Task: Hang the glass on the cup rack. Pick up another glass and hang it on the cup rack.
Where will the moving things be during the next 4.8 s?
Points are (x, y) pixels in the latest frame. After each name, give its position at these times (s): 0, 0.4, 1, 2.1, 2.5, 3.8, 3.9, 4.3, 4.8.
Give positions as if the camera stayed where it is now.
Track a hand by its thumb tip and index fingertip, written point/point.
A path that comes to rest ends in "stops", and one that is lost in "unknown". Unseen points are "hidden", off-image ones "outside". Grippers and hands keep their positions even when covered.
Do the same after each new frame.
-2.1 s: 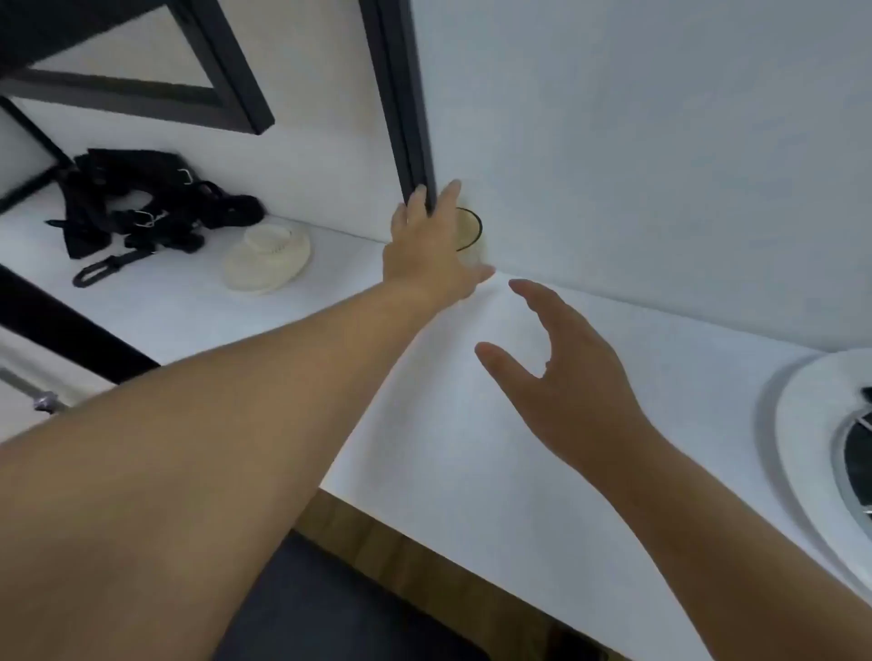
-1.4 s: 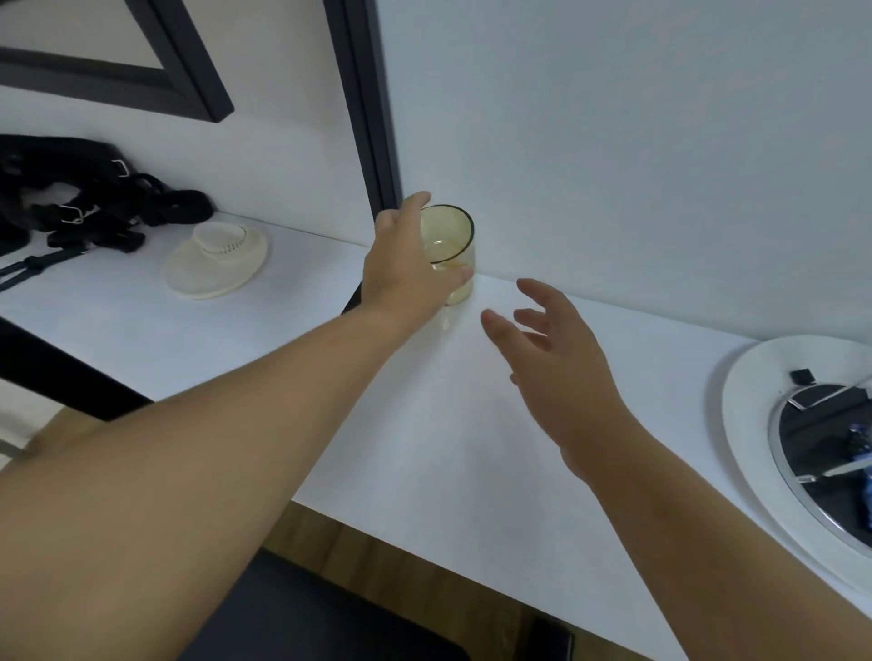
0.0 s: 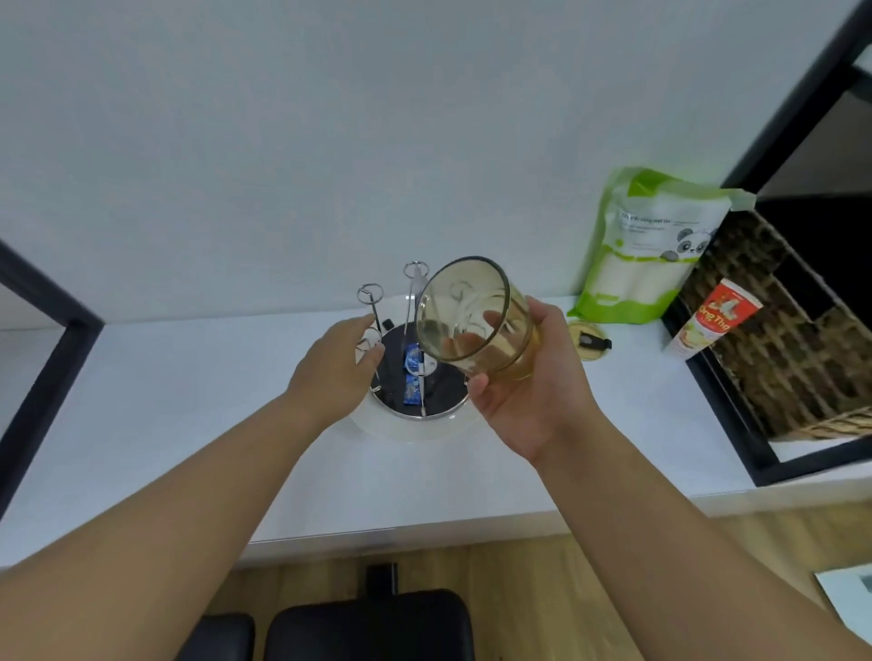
pale yellow glass: (477, 320) (483, 344) (419, 365) (409, 378) (420, 382) stops
left hand: (378, 344)/(371, 314) (382, 342)/(370, 313) (370, 333)/(369, 311) (358, 342)/(356, 311) (365, 300)/(378, 268) unknown
right hand: (511, 298)/(480, 312) (503, 302)/(510, 295) (397, 373)/(413, 288) (380, 394)/(400, 301) (454, 312)/(470, 235) unknown

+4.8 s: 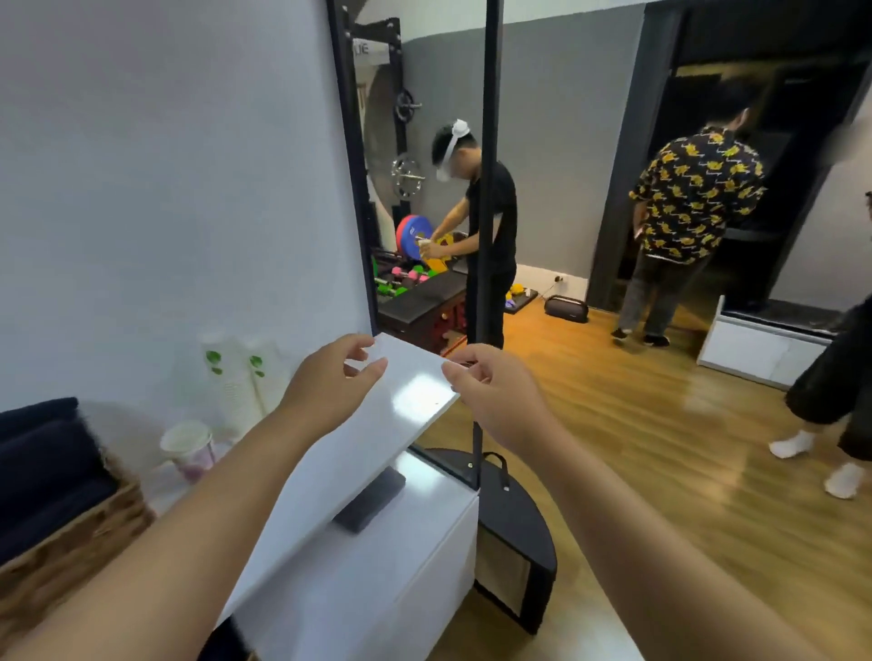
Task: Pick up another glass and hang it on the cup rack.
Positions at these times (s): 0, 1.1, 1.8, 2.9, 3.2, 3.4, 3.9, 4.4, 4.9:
clear glass with cartoon face: hidden (350, 334) (392, 337) hidden hidden hidden hidden hidden hidden
left hand: (382, 356)/(373, 339) (369, 342)/(333, 315) (428, 321)/(382, 268) unknown
right hand: (446, 361)/(446, 356) (407, 355)/(408, 343) (415, 314)/(387, 332) unknown

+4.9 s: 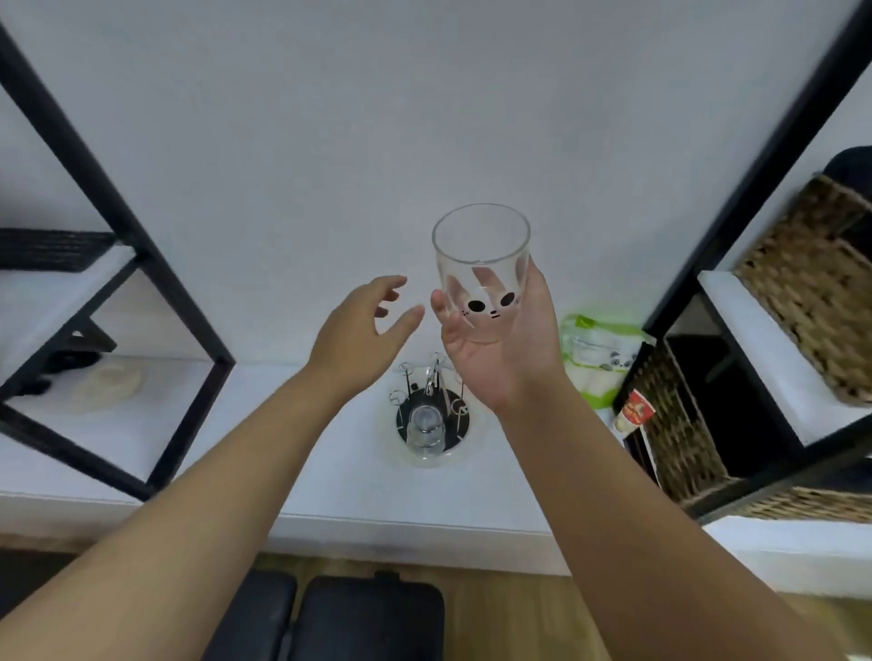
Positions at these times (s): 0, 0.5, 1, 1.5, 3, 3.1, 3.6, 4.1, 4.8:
pale yellow glass: (426, 432) (426, 420) (422, 423) (401, 413) (399, 410) (399, 410) (399, 409) (400, 409) (395, 418)
clear glass with cartoon face: (482, 271) (490, 358) (494, 389) (480, 387) (425, 420) (425, 421) (422, 423) (422, 423) (428, 427)
left hand: (423, 307)/(407, 279) (462, 424)/(427, 379) (446, 433)/(413, 388) (421, 422)/(395, 375) (411, 422)/(396, 370) (411, 421)/(395, 370) (411, 422)/(394, 370) (411, 422)/(398, 376) (421, 351)/(415, 319)
right hand: (510, 255)/(464, 270) (504, 350)/(474, 352) (505, 381)/(480, 384) (496, 375)/(477, 379) (414, 431)/(419, 394) (415, 434)/(419, 396) (415, 434)/(421, 399) (412, 443)/(423, 404) (438, 382)/(454, 329)

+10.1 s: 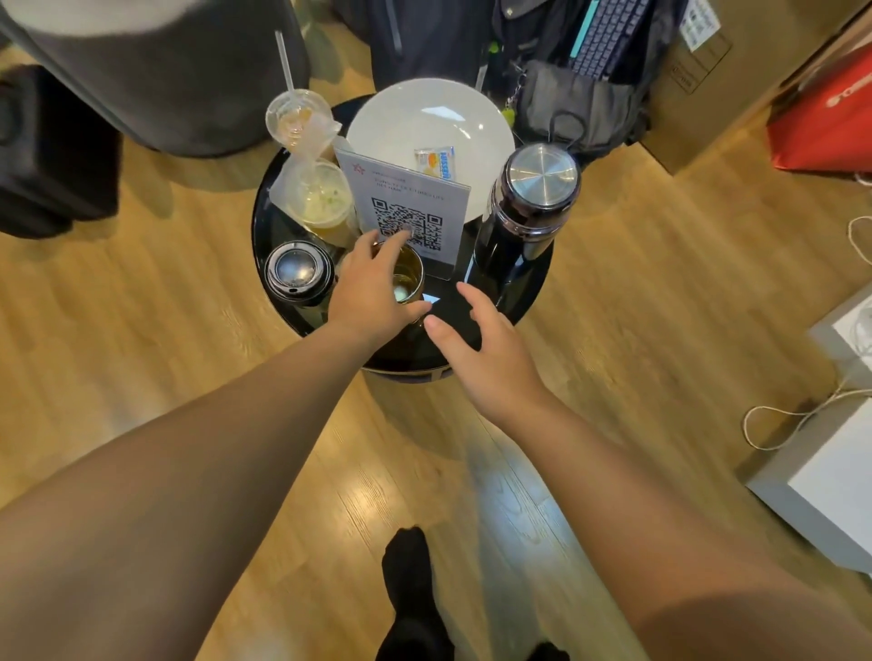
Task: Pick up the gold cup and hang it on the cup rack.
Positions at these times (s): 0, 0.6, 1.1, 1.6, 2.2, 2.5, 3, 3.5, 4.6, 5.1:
gold cup with brown label: (402, 274) (458, 249) (829, 317) hidden hidden hidden hidden hidden hidden hidden
left hand: (428, 302)/(402, 228) (488, 290)/(470, 192) outside unknown
right hand: (430, 312)/(457, 275) (515, 259)/(479, 279) (782, 275)/(678, 265) unknown

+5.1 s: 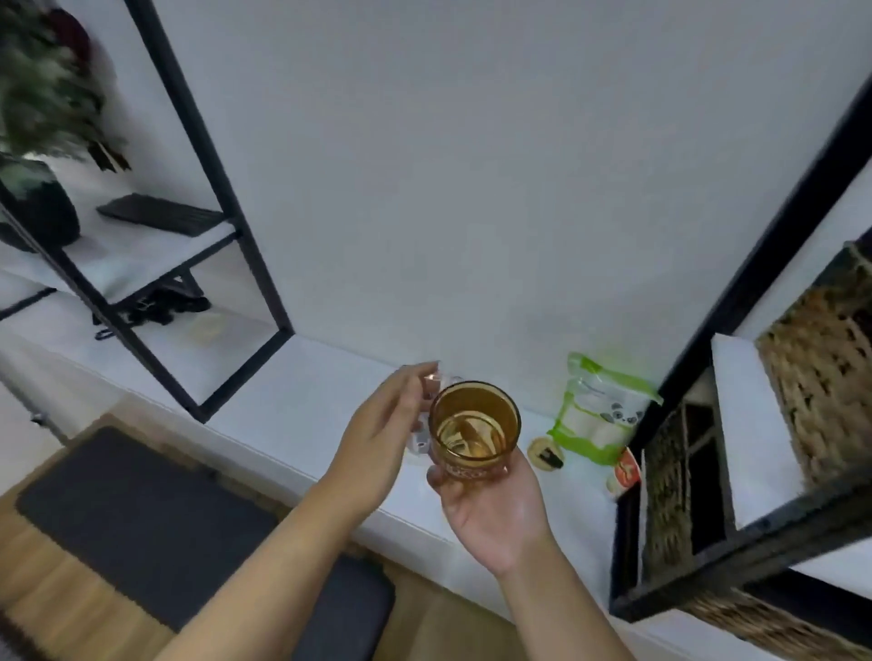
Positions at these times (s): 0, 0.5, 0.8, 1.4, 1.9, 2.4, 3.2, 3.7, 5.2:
clear glass with cartoon face: hidden (428, 417) (426, 417) (406, 412) (401, 412) (399, 413) (397, 417) (399, 421) (416, 432)
gold cup with brown label: (473, 431) (467, 380) (466, 389) (453, 406) (422, 416) (411, 423) (419, 428) (425, 428) (443, 418)
metal cup rack with round base: (425, 425) (430, 403) (428, 410) (428, 419) (417, 418) stops
left hand: (419, 380)/(439, 366) (445, 429)/(436, 406) (444, 425)/(429, 403) (415, 423)/(411, 395) (401, 430)/(411, 396) (397, 430)/(409, 395) (398, 432)/(407, 393) (401, 440)/(409, 391) (394, 413)/(399, 383)
right hand: (475, 432)/(434, 430) (477, 384)/(446, 376) (474, 394)/(448, 382) (459, 399)/(473, 380) (418, 416)/(422, 386) (406, 428)/(410, 391) (413, 434)/(419, 403) (419, 432)/(426, 403) (434, 437)/(439, 395)

